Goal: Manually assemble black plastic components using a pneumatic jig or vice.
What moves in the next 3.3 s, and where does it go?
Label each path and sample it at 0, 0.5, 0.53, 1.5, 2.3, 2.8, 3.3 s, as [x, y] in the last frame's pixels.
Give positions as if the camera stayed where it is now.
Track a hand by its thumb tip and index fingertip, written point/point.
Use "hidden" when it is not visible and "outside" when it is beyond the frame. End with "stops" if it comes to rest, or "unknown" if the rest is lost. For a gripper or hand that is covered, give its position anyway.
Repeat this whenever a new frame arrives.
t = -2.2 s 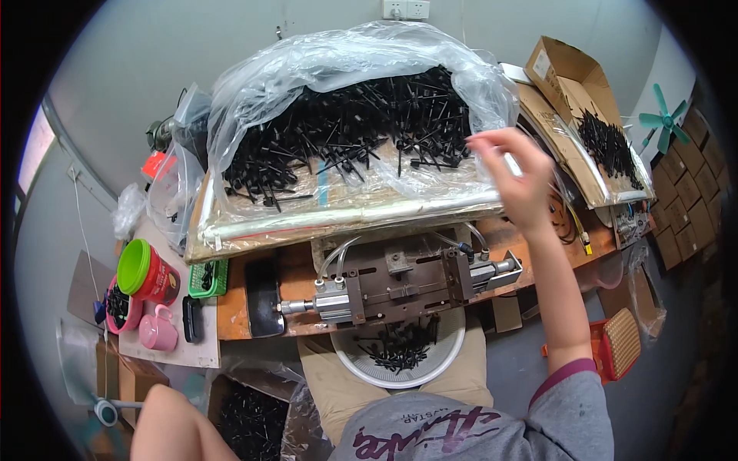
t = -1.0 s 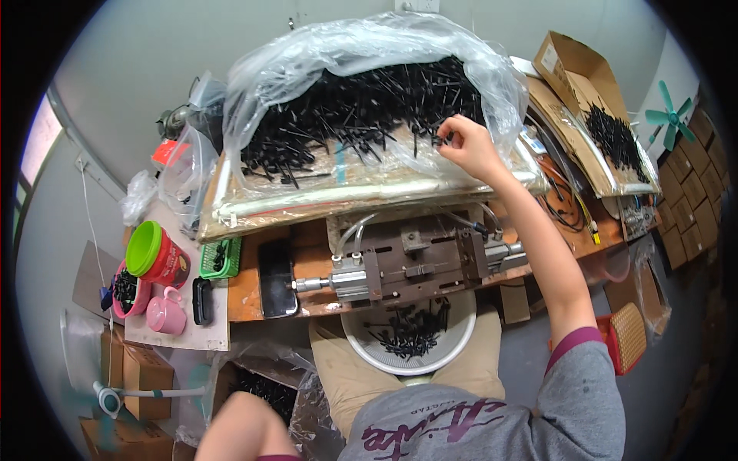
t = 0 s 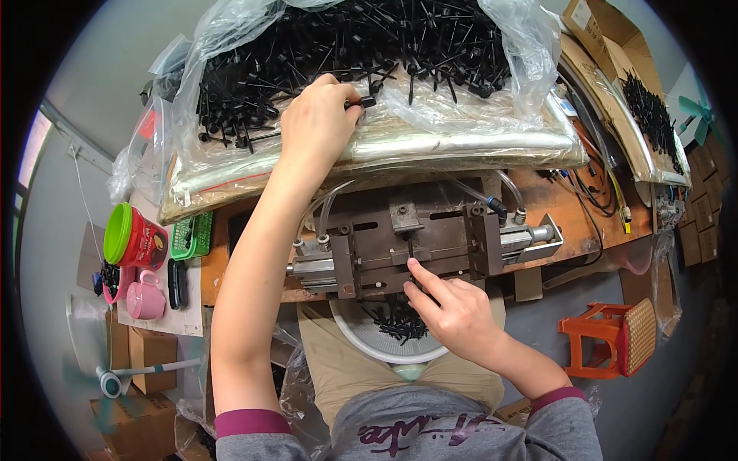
black plastic stem: [362, 103] [369, 165] [370, 174] [415, 256] hidden hidden hidden
black plastic stem: hidden hidden hidden [480, 85] [452, 221] [411, 245] hidden
black plastic stem: hidden [339, 104] [339, 104] [339, 104] [339, 104] [351, 104] [388, 196]
left hand: [358, 110]/[351, 98] [380, 196]/[376, 157] [377, 206]/[376, 168] [419, 317]/[420, 298] [400, 278]/[397, 256] [366, 116]/[342, 103] [400, 263]/[404, 232]
right hand: [423, 305]/[419, 288] [421, 302]/[417, 283] [422, 300]/[417, 282] [472, 88]/[482, 85] [451, 256]/[447, 228] [430, 305]/[419, 291] [476, 102]/[468, 91]

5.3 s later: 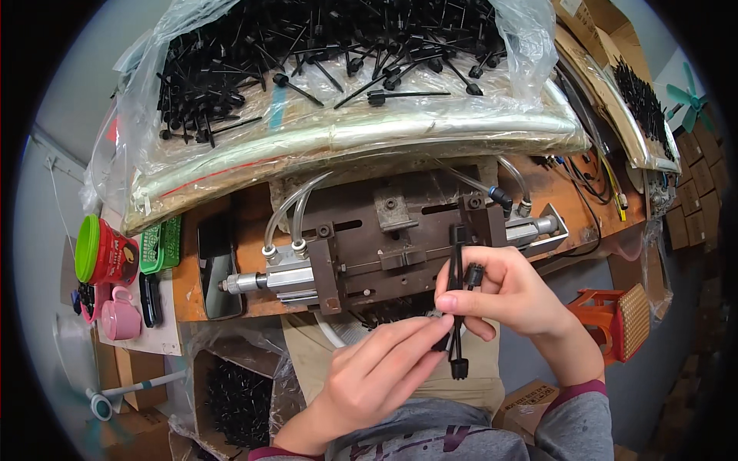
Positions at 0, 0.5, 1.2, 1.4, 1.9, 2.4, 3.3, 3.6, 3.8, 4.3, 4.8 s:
bunch of black plastic stems: [458, 288] [500, 267] [485, 257] [507, 242] [533, 288] [457, 323] [475, 288] [464, 275] [454, 264] [402, 245] hidden
black plastic stem: hidden [403, 253] [406, 268] hidden hidden hidden hidden hidden hidden hidden hidden
black plastic stem: hidden hidden hidden [432, 298] [404, 249] [407, 270] hidden hidden hidden hidden hidden
black plastic stem: [398, 96] [398, 96] [398, 96] [398, 96] [398, 96] [398, 96] [398, 96] [398, 96] [398, 96] [406, 95] [359, 186]
left hand: [431, 349]/[443, 327] [414, 318]/[414, 301] [438, 358]/[450, 334] [424, 345]/[432, 330] [407, 314]/[410, 296] [444, 359]/[448, 327] [411, 315]/[412, 294] [412, 315]/[413, 294] [415, 313]/[414, 291] [385, 99]/[384, 82] [380, 231]/[369, 198]
right hand: [439, 302]/[439, 298] [480, 274]/[475, 266] [465, 266]/[453, 250] [482, 243]/[473, 219] [488, 267]/[484, 248] [445, 289]/[437, 267] [451, 321]/[467, 286] [456, 317]/[460, 288] [454, 311]/[453, 286] [425, 317]/[420, 302] [423, 248]/[436, 227]

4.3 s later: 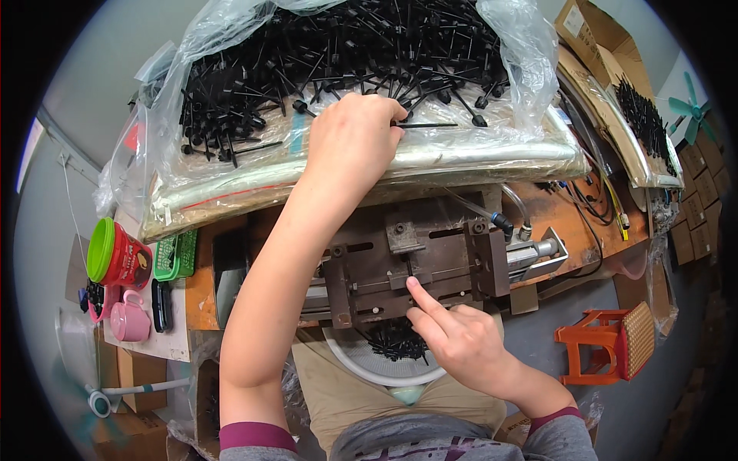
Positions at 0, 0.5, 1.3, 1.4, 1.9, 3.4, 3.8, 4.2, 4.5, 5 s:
black plastic stem: [415, 124] [372, 211] [411, 269] [412, 269] hidden hidden hidden hidden hidden hidden
bunch of black plastic stems: hidden hidden [434, 70] [467, 46] [446, 316] [484, 308] [500, 304] [452, 295] [408, 267] [413, 279]
black plastic stem: hidden hidden hidden hidden hidden [415, 298] [411, 268] hidden hidden hidden
black plastic stem: hidden hidden [385, 117] [385, 117] [385, 117] [385, 117] [385, 117] [385, 117] [394, 98] [374, 161]
left hand: [396, 128]/[395, 111] [389, 252]/[381, 222] [418, 329]/[418, 311] [419, 330]/[419, 310] [435, 343]/[422, 303] [424, 346]/[419, 324] [421, 329]/[418, 312] [403, 224]/[404, 204] [380, 114]/[384, 99] [358, 165]/[377, 136]
right hand: [429, 334]/[425, 320] [428, 268]/[441, 249] [434, 92]/[438, 76] [443, 62]/[456, 67] [445, 310]/[429, 283] [463, 316]/[456, 294] [467, 344]/[493, 291] [449, 332]/[454, 316] [426, 327]/[424, 319] [435, 294]/[442, 270]

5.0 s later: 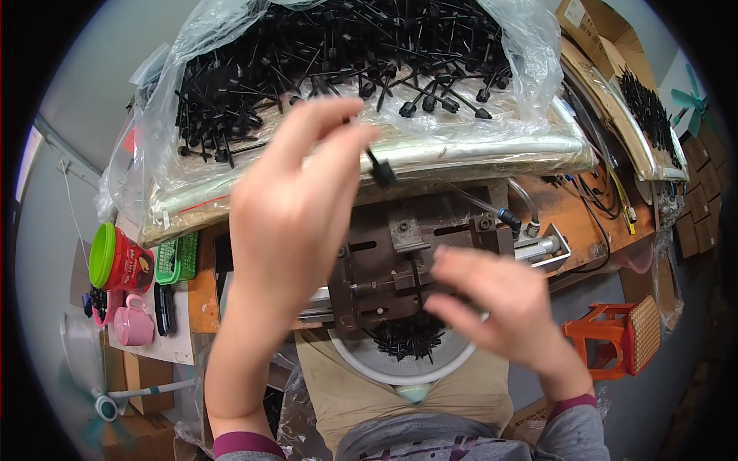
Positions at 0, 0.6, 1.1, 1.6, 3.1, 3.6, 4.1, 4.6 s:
black plastic stem: [371, 157] [414, 266] [415, 267] hidden hidden hidden hidden hidden
black plastic stem: [475, 108] [468, 118] [460, 204] [413, 272] hidden hidden hidden hidden
black plastic stem: hidden hidden [406, 106] [403, 106] [415, 275] [416, 267] [420, 286] hidden
bunch of black plastic stems: hidden hidden hidden hidden [401, 98] [493, 55] [459, 300] [375, 307]
left hand: [355, 162]/[373, 130] [413, 333]/[427, 311] [412, 332]/[423, 311] [387, 125]/[384, 107] [427, 341]/[427, 321] [428, 331]/[425, 313] [433, 346]/[426, 284] [379, 340]/[362, 294]
right hand: [439, 294]/[447, 270] [445, 133]/[449, 119] [468, 258]/[465, 223] [437, 340]/[432, 322] [426, 96]/[404, 84] [506, 35]/[492, 33] [481, 264]/[472, 264] [443, 349]/[444, 313]

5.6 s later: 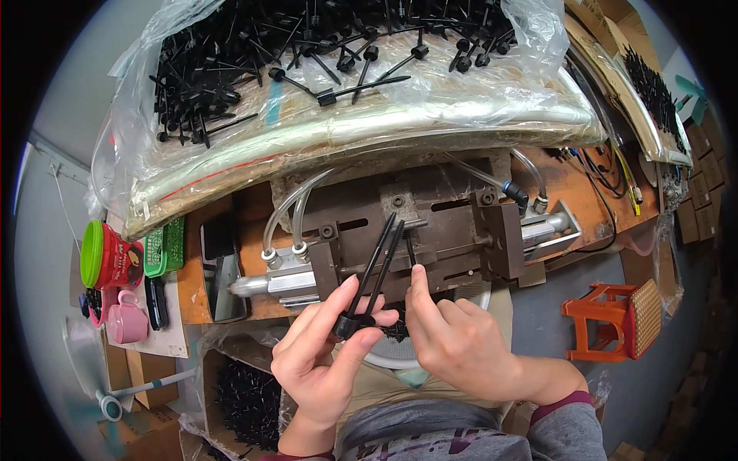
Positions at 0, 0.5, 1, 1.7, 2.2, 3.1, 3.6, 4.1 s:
bunch of black plastic stems: [369, 286] [420, 303] [362, 295] [391, 271] [410, 245] [411, 256] [410, 256] hidden
black plastic stem: [412, 252] [412, 252] [412, 252] [412, 273] hidden hidden hidden hidden
bunch of black plastic stems: hidden hidden hidden hidden [380, 9] [507, 221] [486, 260] [529, 257]
left hand: [378, 328]/[349, 277] [426, 342]/[411, 294] [395, 338]/[382, 304] [407, 336]/[409, 317] [417, 314]/[420, 296] [431, 326]/[424, 309] [438, 324]/[437, 297] [398, 329]/[396, 318]
right hand: [427, 319]/[431, 308] [425, 341]/[428, 319] [426, 322]/[428, 308] [390, 106]/[391, 97] [382, 36]/[383, 30] [505, 206]/[482, 215] [481, 258]/[475, 252] [482, 261]/[468, 240]

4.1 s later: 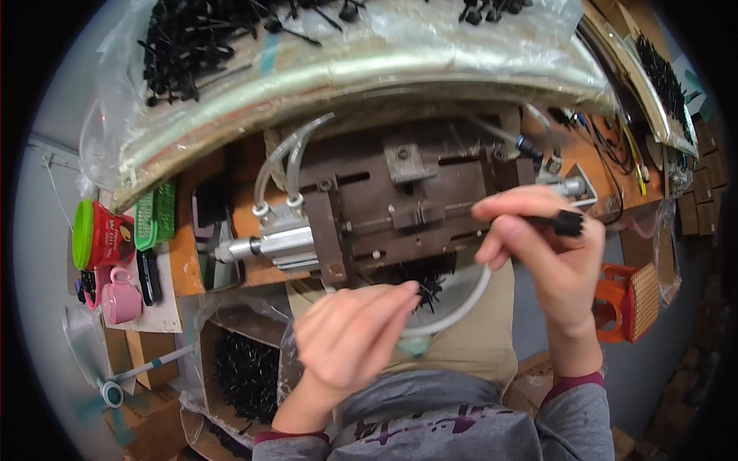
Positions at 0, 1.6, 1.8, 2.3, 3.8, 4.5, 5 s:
bunch of black plastic stems: [551, 222] [418, 205] [417, 206] [442, 345] [431, 312] [460, 322] [460, 318]
black plastic stem: hidden [401, 341] [395, 334] [355, 323] [383, 409] [418, 207] [417, 208]
left hand: [404, 298]/[403, 284] [409, 376]/[408, 357] [397, 384]/[390, 364] [367, 367]/[357, 352] [421, 370]/[426, 352] [425, 282]/[426, 262] [427, 281]/[423, 262]
right hand: [500, 224]/[485, 200] [434, 275]/[435, 264] [436, 274]/[436, 264] [446, 347]/[446, 334] [420, 337]/[428, 331] [481, 308]/[484, 301] [517, 277]/[521, 268]

